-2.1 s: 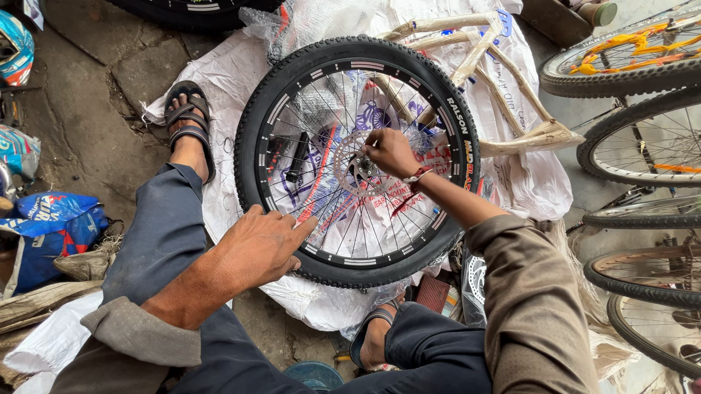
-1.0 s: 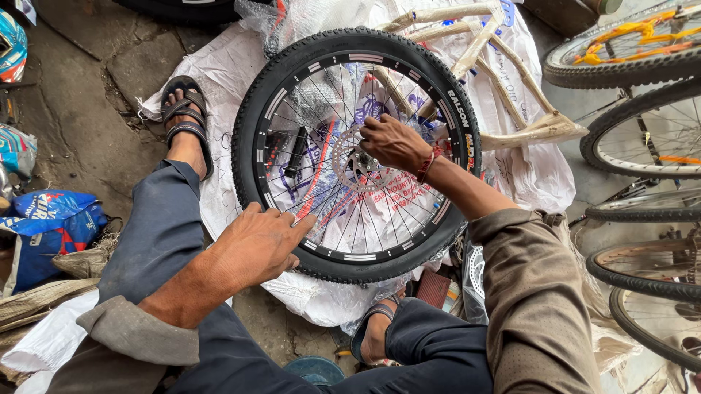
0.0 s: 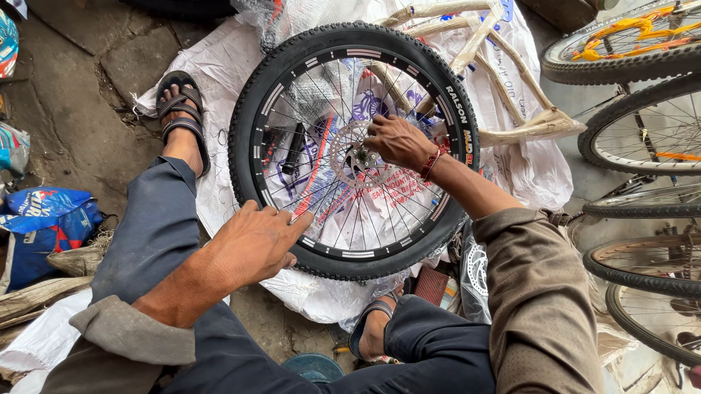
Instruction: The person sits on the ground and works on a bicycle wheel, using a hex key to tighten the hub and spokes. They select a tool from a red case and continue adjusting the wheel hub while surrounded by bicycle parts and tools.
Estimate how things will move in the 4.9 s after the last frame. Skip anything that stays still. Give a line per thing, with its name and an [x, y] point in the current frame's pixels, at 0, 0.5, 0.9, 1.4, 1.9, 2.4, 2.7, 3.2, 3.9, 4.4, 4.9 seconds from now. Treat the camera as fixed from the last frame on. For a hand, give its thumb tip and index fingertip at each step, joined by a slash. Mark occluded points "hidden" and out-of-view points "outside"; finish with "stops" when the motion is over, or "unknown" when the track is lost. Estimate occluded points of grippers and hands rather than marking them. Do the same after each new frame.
right hand: [372, 149]/[381, 147] [373, 132]/[365, 124] [369, 145]/[380, 134] [370, 132]/[372, 139] [375, 149]/[383, 147] [375, 147]/[392, 147] [377, 149]/[388, 142] [362, 151]/[380, 146] [374, 137]/[381, 133] [369, 135]/[381, 151] [382, 150]/[385, 144]

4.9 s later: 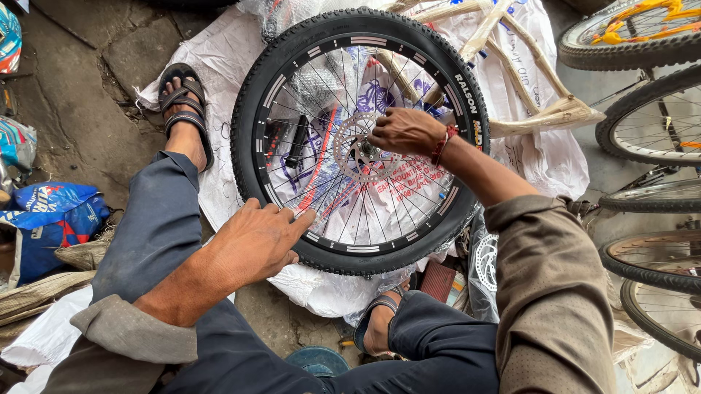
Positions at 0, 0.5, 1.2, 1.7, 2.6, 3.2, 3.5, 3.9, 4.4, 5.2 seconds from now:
right hand: [385, 142]/[389, 136] [378, 139]/[388, 135] [377, 140]/[389, 133] [361, 128]/[381, 147] [370, 136]/[379, 122] [362, 134]/[390, 140] [364, 133]/[390, 145] [362, 136]/[376, 142] [369, 137]/[385, 148] [383, 142]/[386, 150]

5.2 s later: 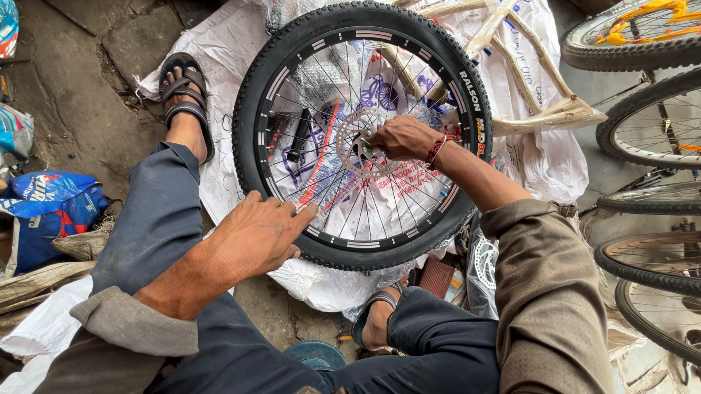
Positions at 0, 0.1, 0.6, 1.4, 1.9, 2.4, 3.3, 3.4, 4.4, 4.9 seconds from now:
right hand: [384, 138]/[387, 147] [383, 139]/[387, 146] [365, 141]/[377, 135] [365, 148]/[379, 141] [365, 133]/[365, 132] [367, 133]/[382, 145] [363, 140]/[367, 142] [365, 139]/[374, 141] [367, 139]/[382, 134] [367, 138]/[388, 141]

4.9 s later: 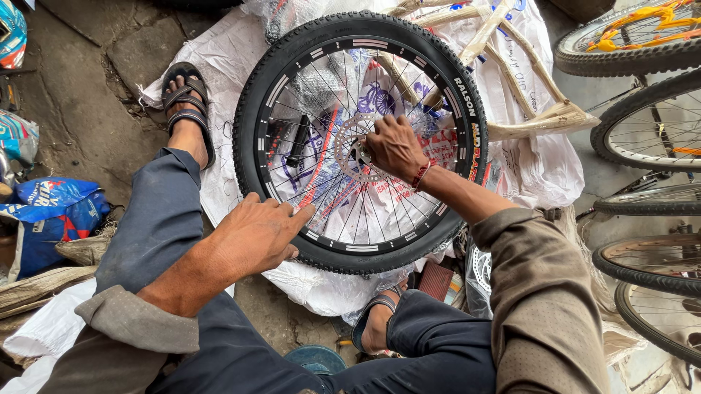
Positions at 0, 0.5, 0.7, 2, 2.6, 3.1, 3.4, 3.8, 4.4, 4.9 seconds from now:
small metal hex key: [363, 147] [352, 146] [351, 146] [355, 151] [346, 160] hidden hidden hidden [360, 156] [367, 152]
left hand: [295, 258]/[310, 205] [296, 256]/[310, 204] [296, 257]/[310, 204] [294, 257]/[311, 204] [268, 276]/[285, 225] [252, 284]/[270, 229] [236, 295]/[252, 246] [283, 226]/[285, 203] [369, 163]/[352, 161] [371, 162]/[361, 161]
right hand: [362, 144]/[383, 147] [359, 150]/[364, 143] [361, 150]/[366, 147] [356, 140]/[377, 153] [347, 145]/[362, 168] [345, 149]/[343, 163] [332, 156]/[355, 157] [353, 179]/[352, 148] [362, 157]/[357, 148] [366, 157]/[367, 149]

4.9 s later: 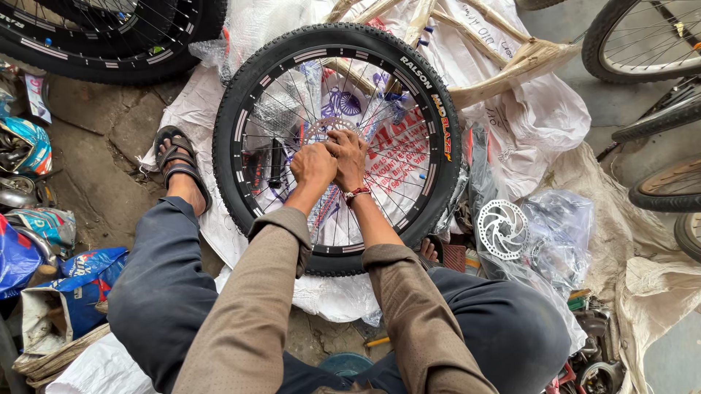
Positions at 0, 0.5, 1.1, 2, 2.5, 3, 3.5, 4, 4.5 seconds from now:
small metal hex key: [320, 146] [326, 140] [320, 147] [326, 143] [328, 148] [324, 151] [321, 152] [323, 160] [328, 150]
left hand: [328, 154]/[321, 155] [321, 142]/[317, 143] [326, 134]/[321, 146] [324, 140]/[322, 140] [322, 148]/[325, 145] [320, 149]/[320, 146] [319, 151]/[318, 150] [334, 165]/[323, 161] [319, 153]/[320, 152]
right hand: [320, 150]/[320, 143] [326, 147]/[323, 141] [320, 144]/[320, 137] [320, 146]/[322, 138] [318, 154]/[327, 129] [329, 159]/[320, 132] [324, 160]/[319, 133] [324, 161]/[322, 155] [325, 158]/[320, 151]

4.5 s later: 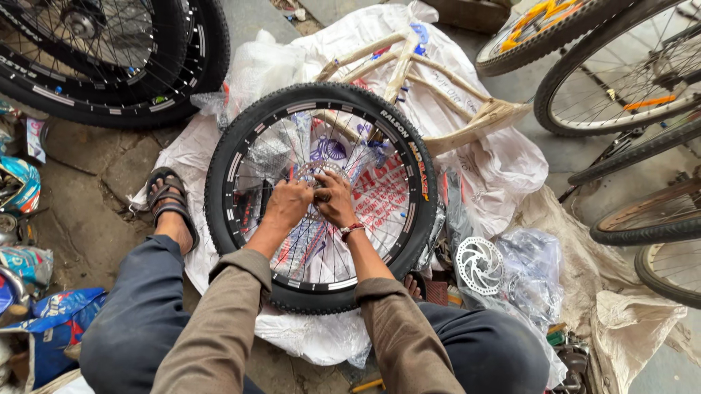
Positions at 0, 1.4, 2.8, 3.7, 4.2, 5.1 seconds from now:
left hand: [307, 193]/[307, 192] [318, 204]/[311, 202] [328, 196]/[311, 207] [324, 200]/[312, 201] [314, 198]/[314, 196] [321, 194]/[323, 194]
right hand: [312, 198]/[307, 192] [308, 195]/[309, 187] [310, 193]/[311, 192] [312, 184]/[309, 181] [304, 188]/[306, 177] [302, 189]/[307, 175]

